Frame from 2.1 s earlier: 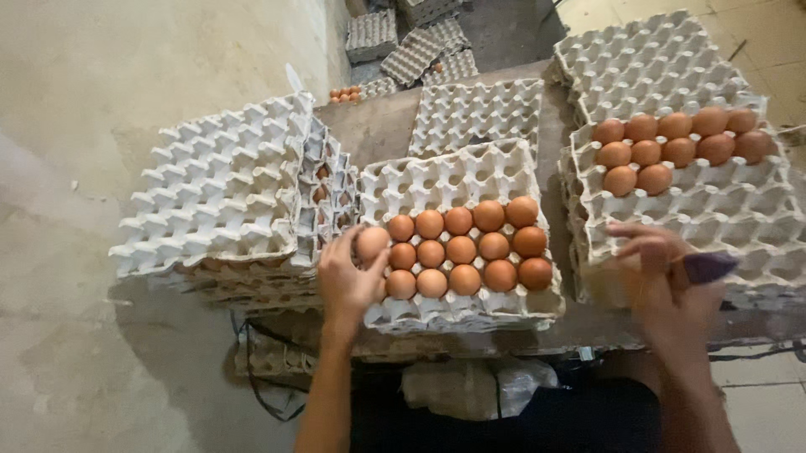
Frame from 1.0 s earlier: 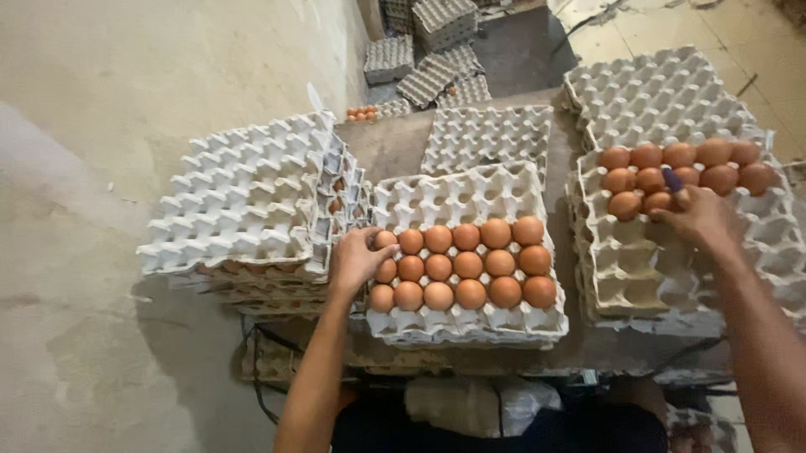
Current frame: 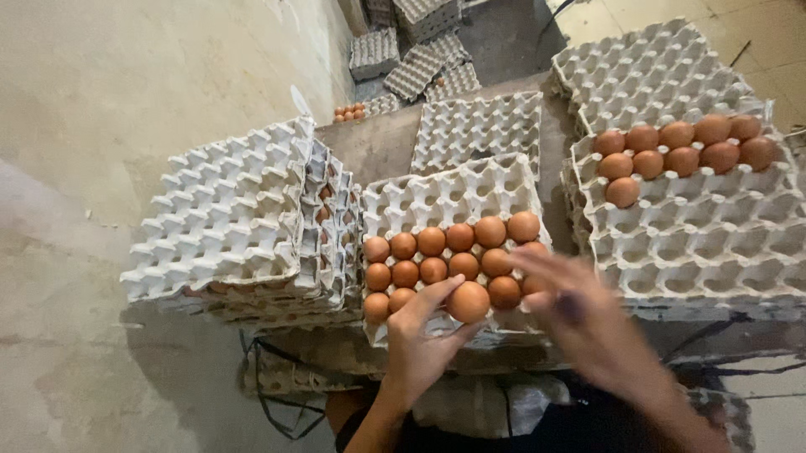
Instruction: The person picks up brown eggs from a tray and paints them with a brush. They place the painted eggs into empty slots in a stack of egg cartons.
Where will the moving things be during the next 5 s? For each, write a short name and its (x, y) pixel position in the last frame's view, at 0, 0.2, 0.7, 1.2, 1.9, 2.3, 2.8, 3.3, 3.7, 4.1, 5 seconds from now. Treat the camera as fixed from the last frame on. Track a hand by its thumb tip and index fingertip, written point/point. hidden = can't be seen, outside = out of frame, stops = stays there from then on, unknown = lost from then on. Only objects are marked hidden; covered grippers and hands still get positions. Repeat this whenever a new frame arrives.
paintbrush with purple-tipped handle: (573, 308) (629, 316) (597, 315) (658, 298) (699, 232) (684, 229) (664, 210) (529, 287) (574, 290) (569, 256) (699, 249)
brown egg: (469, 302) (465, 311) (471, 337) (420, 302) (372, 221) stops
brown egg: (622, 191) (622, 191) (622, 191) (622, 191) (622, 191) (621, 193) (614, 181) (455, 275) (457, 284) (457, 291) (395, 214)
left hand: (483, 327)/(462, 286) (485, 344)/(463, 294) (492, 365)/(474, 324) (446, 328)/(417, 291) (386, 235)/(366, 215) (388, 233)/(368, 218) (389, 227)/(363, 214) (479, 298)/(450, 255) (461, 299)/(453, 268) (476, 307)/(455, 273) (411, 229)/(396, 210)
right hand: (531, 305)/(509, 266) (765, 280)/(642, 287) (578, 317)/(574, 311) (642, 286)/(641, 301) (648, 209)/(647, 181) (608, 206)/(631, 186) (597, 197)/(619, 171) (462, 301)/(464, 258) (671, 238)/(588, 264) (584, 232)/(564, 250) (632, 240)/(625, 216)

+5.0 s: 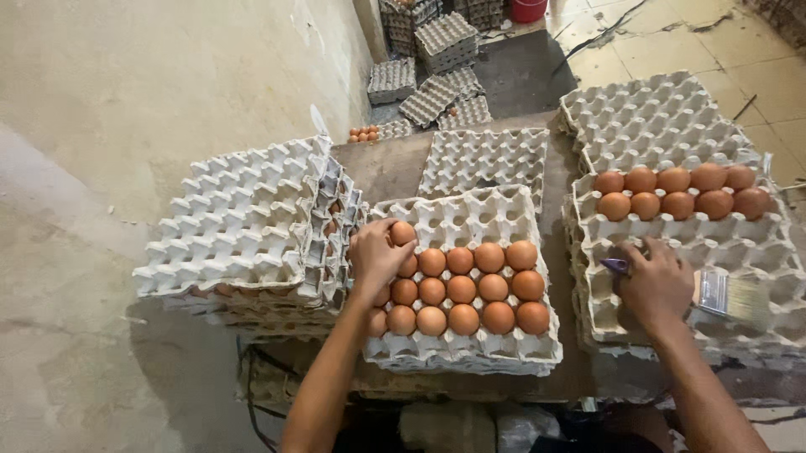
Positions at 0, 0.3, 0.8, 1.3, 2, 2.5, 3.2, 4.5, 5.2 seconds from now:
paintbrush with purple-tipped handle: (693, 287) (692, 285) (689, 281) (660, 242) (582, 255) (561, 272) (580, 235) (687, 301) (709, 251)
brown egg: (613, 205) (613, 205) (613, 205) (614, 197) (516, 225) (446, 282) (452, 290) (431, 232) (429, 235)
left hand: (414, 248)/(401, 229) (420, 250)/(402, 232) (417, 251)/(403, 238) (417, 252)/(406, 237) (507, 288)/(490, 221) (456, 311)/(441, 267) (471, 322)/(451, 279) (446, 247)/(426, 232) (427, 244)/(414, 226)
right hand: (628, 274)/(622, 250) (628, 274)/(621, 249) (622, 272)/(620, 246) (592, 215)/(612, 193) (516, 256)/(525, 216) (573, 225)/(546, 246) (588, 210)/(598, 251) (614, 272)/(627, 251) (633, 213)/(652, 194)

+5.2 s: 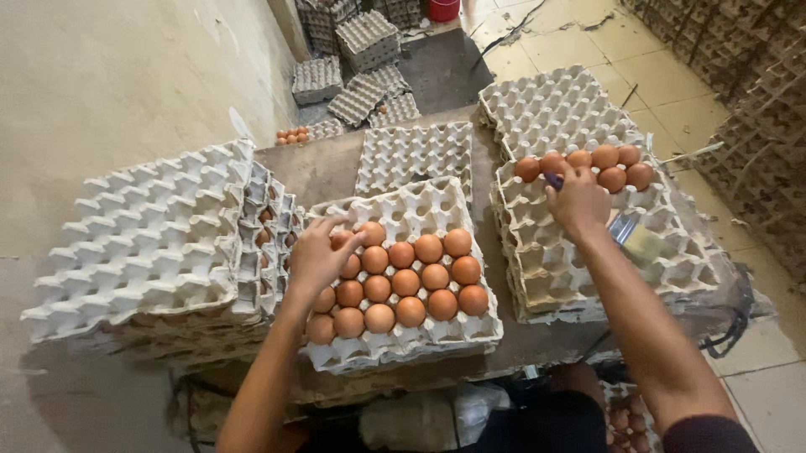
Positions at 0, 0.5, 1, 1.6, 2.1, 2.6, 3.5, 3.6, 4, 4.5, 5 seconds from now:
paintbrush with purple-tipped handle: (609, 220) (602, 214) (532, 250) (511, 273) (524, 261) (564, 228) (604, 254) (603, 256) (602, 254) (617, 231) (620, 213)
brown egg: (560, 184) (548, 186) (454, 246) (383, 275) (388, 286) (381, 276) (396, 222) (399, 222) (399, 225) (404, 226) (392, 229)
left hand: (366, 243)/(351, 225) (332, 268)/(326, 255) (461, 285)/(445, 232) (429, 296)/(424, 261) (444, 316)/(423, 275) (428, 299)/(410, 260) (411, 242)/(394, 221) (413, 242)/(395, 222) (414, 244)/(397, 226) (410, 238)/(391, 219) (412, 241)/(392, 225)
right hand: (548, 194)/(561, 175) (549, 185)/(563, 187) (478, 260)/(481, 229) (568, 226)/(523, 261) (573, 227)/(555, 243) (574, 202)/(567, 223) (547, 243)/(551, 219) (547, 244)/(550, 221) (548, 247)/(551, 221) (555, 195)/(574, 185) (569, 185)/(589, 176)

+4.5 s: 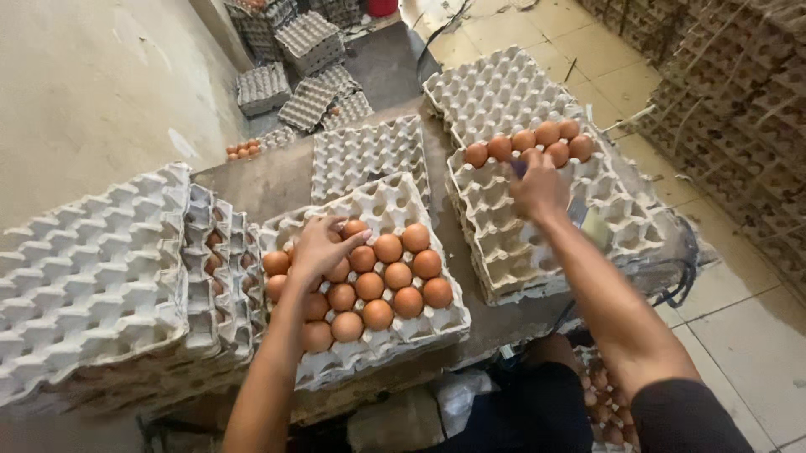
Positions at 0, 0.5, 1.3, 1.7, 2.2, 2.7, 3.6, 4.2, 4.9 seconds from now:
paintbrush with purple-tipped handle: (567, 205) (569, 187) (446, 261) (473, 232) (486, 215) (563, 234) (561, 234) (560, 235) (533, 180)
brown egg: (531, 159) (534, 160) (385, 280) (358, 294) (363, 291) (369, 224) (378, 225) stops
left hand: (369, 241)/(348, 224) (370, 245)/(350, 231) (408, 306)/(383, 262) (378, 321)/(358, 275) (379, 319)/(360, 276) (388, 237)/(366, 216) (396, 234)/(381, 223) (394, 233)/(384, 225) unknown
right hand: (505, 178)/(522, 166) (518, 166)/(536, 156) (421, 272)/(392, 247) (535, 175)/(499, 209) (459, 218)/(473, 218) (506, 234)/(500, 193) (508, 235)/(506, 204) (502, 229)/(506, 203) (471, 168)/(481, 156)

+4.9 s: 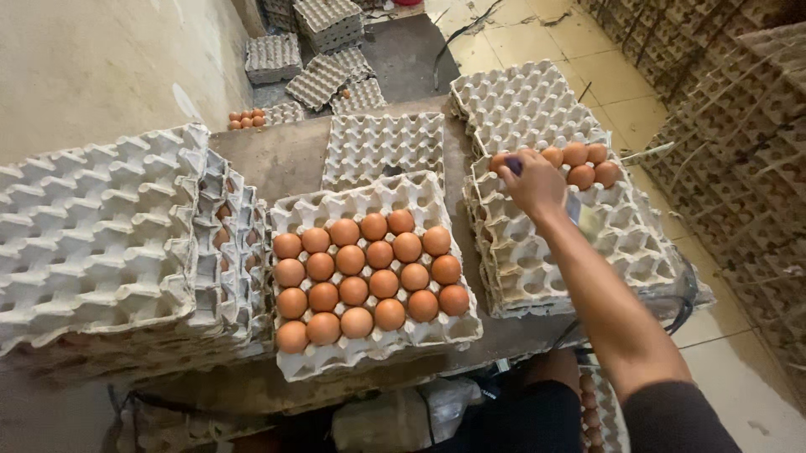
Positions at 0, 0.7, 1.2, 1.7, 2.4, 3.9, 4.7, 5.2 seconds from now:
paintbrush with purple-tipped handle: (562, 199) (551, 185) (529, 332) (559, 308) (534, 286) (608, 258) (603, 257) (628, 236)
brown egg: (500, 164) (506, 160) (454, 315) (404, 346) (404, 356) (429, 204) (429, 209) (429, 212)
right hand: (501, 177)/(511, 167) (501, 172)/(511, 160) (473, 339)/(473, 296) (636, 288)/(571, 276) (577, 280)/(551, 287) (553, 245)/(548, 213) (552, 243)/(549, 212) (580, 194)/(588, 180)

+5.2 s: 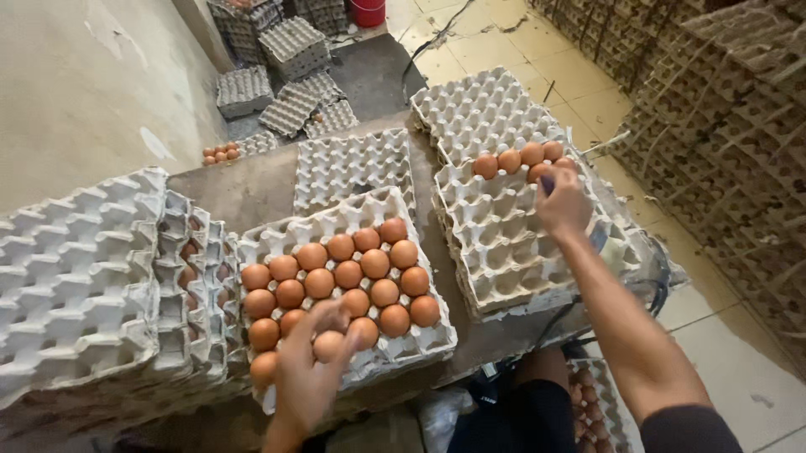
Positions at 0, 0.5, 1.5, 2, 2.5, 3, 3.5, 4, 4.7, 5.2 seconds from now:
paintbrush with purple-tipped handle: (587, 226) (577, 199) (466, 335) (507, 329) (468, 310) (490, 225) (538, 215) (545, 215) (548, 216) (596, 186)
brown egg: (539, 174) (536, 170) (353, 354) (360, 363) (358, 380) (363, 374) (364, 229) (384, 197) (384, 206) (384, 206)
left hand: (359, 334)/(337, 304) outside/(249, 428) (363, 374)/(356, 337) (387, 383)/(355, 340) (392, 392)/(355, 353) (398, 378)/(362, 347) (392, 234)/(366, 218) (400, 205)/(387, 191) (388, 219)/(372, 203) unknown
right hand: (536, 191)/(543, 177) (527, 175)/(549, 175) (462, 307)/(433, 277) (557, 274)/(539, 276) (510, 269)/(500, 284) (502, 200)/(502, 225) (492, 221)/(502, 220) (498, 223)/(508, 228) (499, 222)/(505, 222) (544, 177)/(571, 181)

